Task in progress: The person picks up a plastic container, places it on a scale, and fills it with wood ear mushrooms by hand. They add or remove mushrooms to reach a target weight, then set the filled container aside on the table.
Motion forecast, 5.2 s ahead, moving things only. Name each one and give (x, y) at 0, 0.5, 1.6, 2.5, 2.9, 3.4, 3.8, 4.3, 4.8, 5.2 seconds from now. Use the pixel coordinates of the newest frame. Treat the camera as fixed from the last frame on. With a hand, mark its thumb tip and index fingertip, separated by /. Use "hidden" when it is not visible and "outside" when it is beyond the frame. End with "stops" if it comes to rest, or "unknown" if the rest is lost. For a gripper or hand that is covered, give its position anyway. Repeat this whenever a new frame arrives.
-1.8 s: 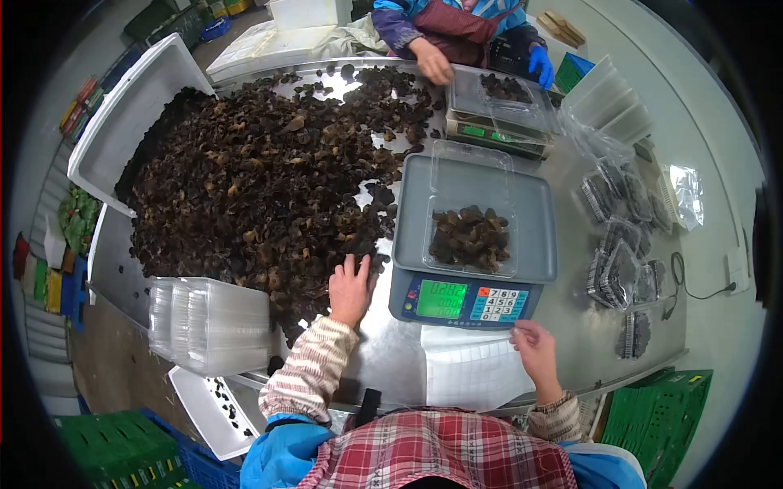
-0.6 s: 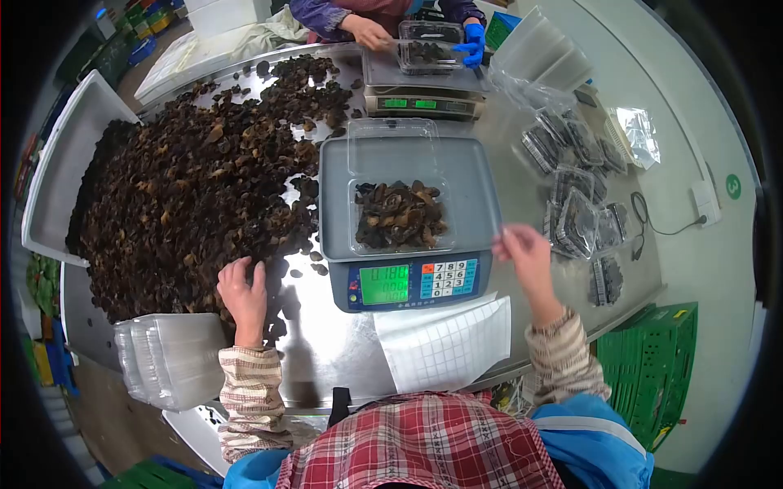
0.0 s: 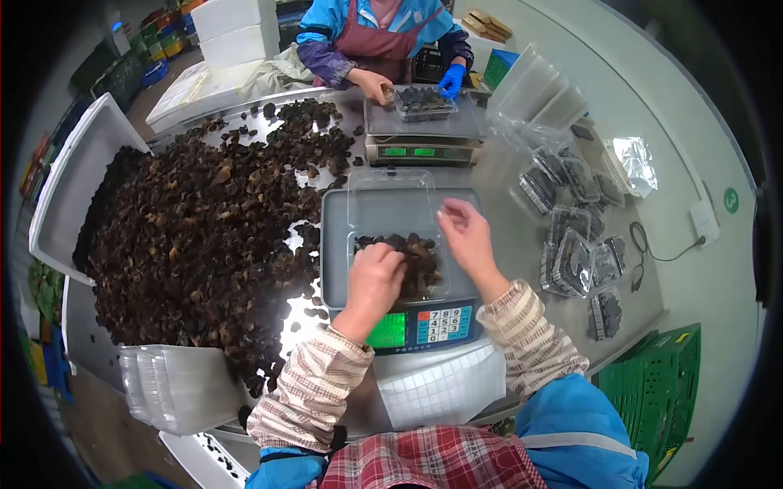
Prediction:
clear plastic clamshell container: (395, 238) (395, 238) (395, 238) (395, 261) (539, 193) hidden hidden hidden hidden hidden
clear plastic clamshell container: hidden hidden hidden hidden hidden hidden (130, 389) (231, 249) (409, 235) (408, 234)
handful of wood ear mushrooms: hidden hidden hidden hidden hidden (244, 290) (242, 288) (355, 233) (390, 260) (401, 269)
left hand: (401, 267)/(400, 258) (391, 272)/(391, 268) (332, 289)/(331, 280) (357, 294)/(354, 285) (391, 302)/(382, 276) (189, 407)/(178, 404) (152, 401)/(160, 407) (271, 317)/(268, 327) (398, 311)/(399, 303) (406, 314)/(401, 302)
right hand: (439, 216)/(445, 204) (474, 293)/(478, 280) (481, 285)/(480, 277) (445, 286)/(445, 244) (527, 255)/(529, 237) (236, 320)/(227, 270) (238, 293)/(238, 282) (335, 216)/(335, 196) (396, 292)/(372, 267) (419, 294)/(382, 270)

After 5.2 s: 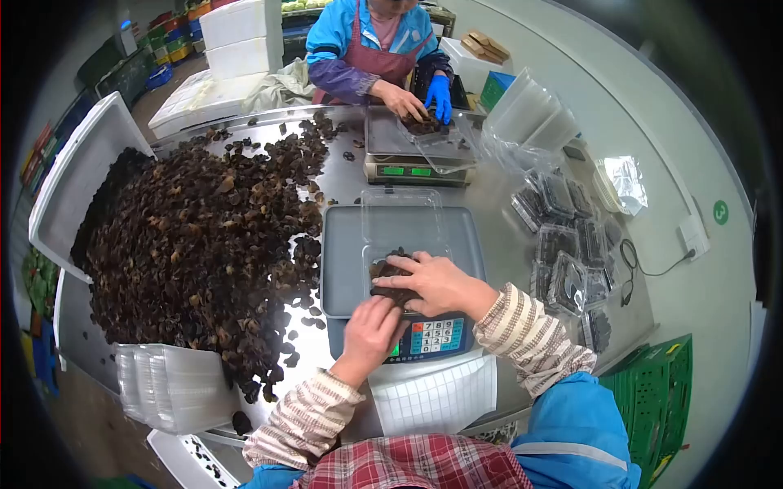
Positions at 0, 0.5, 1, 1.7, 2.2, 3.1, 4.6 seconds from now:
clear plastic clamshell container: (405, 248) (407, 254) (407, 254) (407, 254) (407, 254) (408, 271) hidden
left hand: (402, 323)/(398, 311) (274, 349)/(276, 347) (284, 360)/(274, 352) (361, 276)/(360, 272) (329, 287)/(331, 287) (370, 303)/(369, 297) (156, 392)/(167, 408)
right hand: (415, 304)/(380, 281) (480, 327)/(478, 313) (447, 284)/(445, 266) (484, 297)/(481, 289) (487, 239)/(482, 244) (454, 291)/(449, 274) (225, 280)/(224, 270)

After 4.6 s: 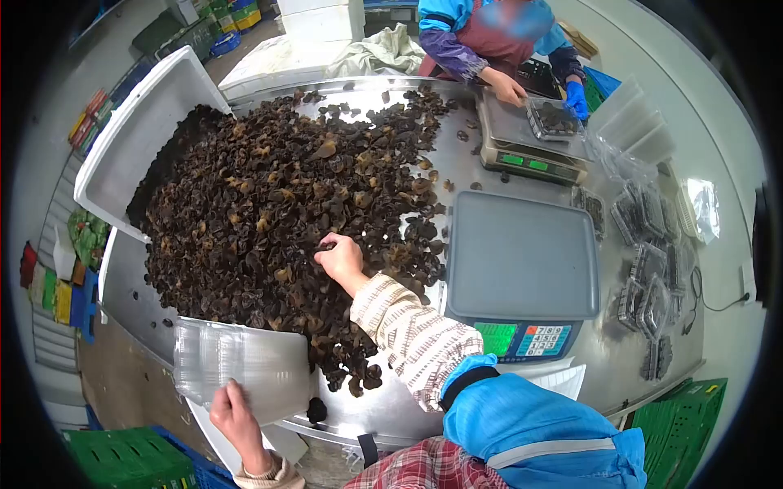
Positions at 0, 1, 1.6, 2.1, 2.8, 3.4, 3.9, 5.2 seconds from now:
clear plastic clamshell container: (214, 361) (518, 250) (518, 250) (518, 250) (518, 250) (518, 250) (518, 250) (525, 265)
handful of wood ear mushrooms: (328, 252) (513, 276) (517, 278) (517, 278) (517, 278) (517, 278) (517, 278) (523, 263)
left hand: (229, 383)/(240, 401) (431, 304)/(430, 292) (392, 276)/(392, 267) (518, 286)/(519, 260) (373, 339)/(371, 329) (468, 271)/(470, 270) (496, 255)/(505, 235) (495, 295)/(492, 281)
right hand: (323, 257)/(322, 244) (516, 308)/(508, 270) (583, 313)/(593, 290) (585, 354)/(594, 336) (569, 355)/(574, 341) (577, 348)/(582, 337) (578, 317)/(582, 305) (567, 296)/(564, 274)

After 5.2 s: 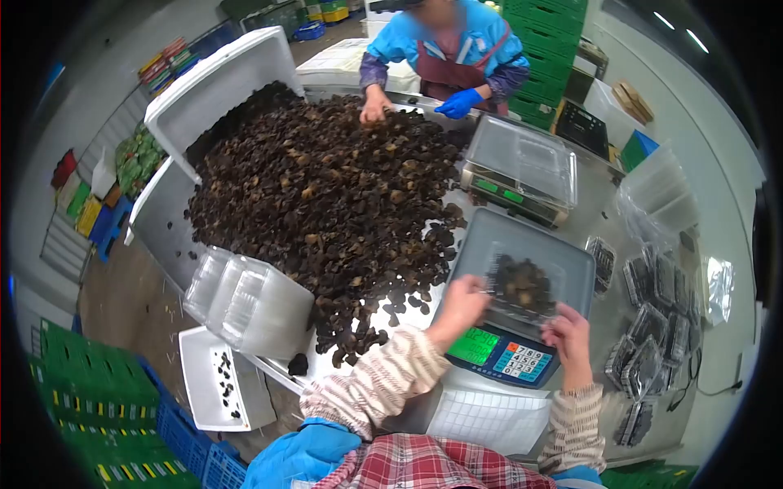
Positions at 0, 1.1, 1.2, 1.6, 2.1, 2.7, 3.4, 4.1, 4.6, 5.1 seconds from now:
clear plastic clamshell container: (524, 289) (634, 287) stops
clear plastic clamshell container: hidden (222, 286) (223, 285) (293, 218) (509, 257) (509, 265) stops
handful of wood ear mushrooms: (522, 286) (632, 286) stops
handful of wood ear mushrooms: hidden (349, 256) (351, 264) (446, 241) (498, 289) (505, 290) stops
left hand: (486, 299)/(487, 287) (245, 313)/(246, 320) (230, 304)/(231, 320) (300, 251)/(299, 255) (472, 321)/(479, 311) (302, 260)/(292, 256) (318, 276)/(315, 269) (222, 400)/(215, 397) (338, 346)/(334, 331) (368, 325)/(366, 323)
right hand: (553, 323)/(557, 305) (343, 261)/(346, 245) (344, 267)/(345, 255) (442, 228)/(445, 217) (498, 303)/(494, 285) (509, 314)/(518, 277) (516, 324)/(525, 295) (493, 356)/(501, 329) (543, 380)/(558, 363) (557, 377)/(570, 362)

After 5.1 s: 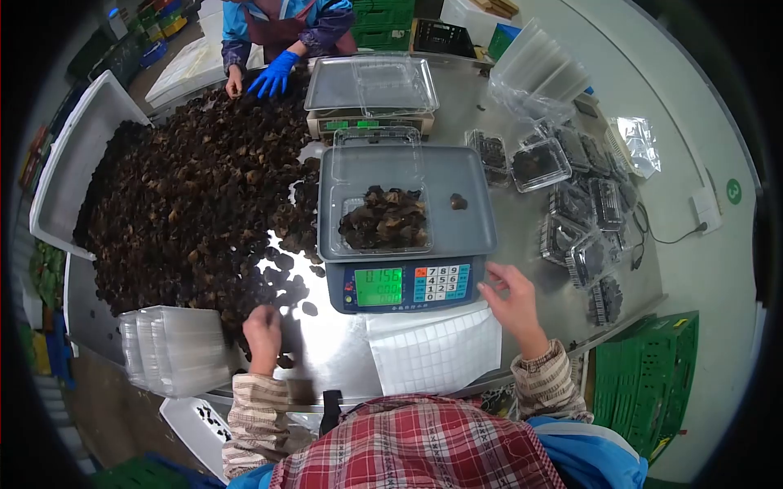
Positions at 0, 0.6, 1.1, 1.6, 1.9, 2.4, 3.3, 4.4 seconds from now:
single dark wood ear mushroom: hidden hidden hidden hidden hidden (368, 287) (373, 333) hidden
small brown wood ear mushroom: (458, 202) (463, 205) (421, 206) hidden hidden hidden hidden hidden
left hand: (275, 313)/(272, 312) (298, 300)/(292, 288) (339, 235)/(330, 217) (359, 241)/(351, 224) (348, 247)/(339, 233) (349, 285)/(358, 277) (362, 336)/(361, 328) (311, 241)/(309, 233)
right hand: (482, 286)/(488, 265) (462, 212)/(459, 198) (420, 214)/(421, 195) (408, 225)/(410, 217) (405, 224)/(408, 217) (390, 303)/(381, 286) (391, 328)/(386, 319) (481, 251)/(475, 247)

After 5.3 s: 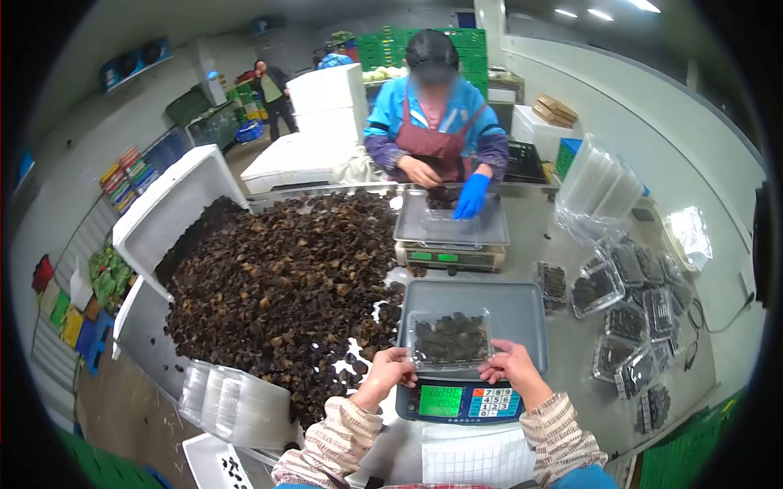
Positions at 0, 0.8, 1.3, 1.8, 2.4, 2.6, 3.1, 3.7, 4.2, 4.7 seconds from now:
clear plastic clamshell container: (450, 339) (594, 282) stops
clear plastic clamshell container: hidden hidden (207, 385) (208, 386) (415, 299) (450, 327) (457, 323) stops
clear plastic clamshell container: hidden hidden hidden hidden (380, 279) (411, 247) (411, 247) (382, 258) (301, 301) (301, 301)
handful of wood ear mushrooms: hidden hidden (317, 376) (349, 378) (495, 321) (461, 330) (452, 343) (458, 344) stops
left hand: (413, 365)/(414, 356) (243, 420)/(229, 412) (233, 413)/(234, 416) (169, 382)/(182, 395) (435, 356)/(428, 359) (446, 377)/(443, 375) (393, 293)/(381, 283) (349, 277)/(345, 283) (341, 394)/(328, 376) (353, 417)/(353, 410)
right hand: (490, 362)/(490, 345) (315, 422)/(297, 386) (315, 383)/(297, 368) (333, 369)/(332, 351) (483, 322)/(491, 297) (459, 339)/(449, 319) (468, 350)/(438, 327) (487, 345)/(491, 322) (472, 329)/(470, 310) (472, 327)/(470, 322)

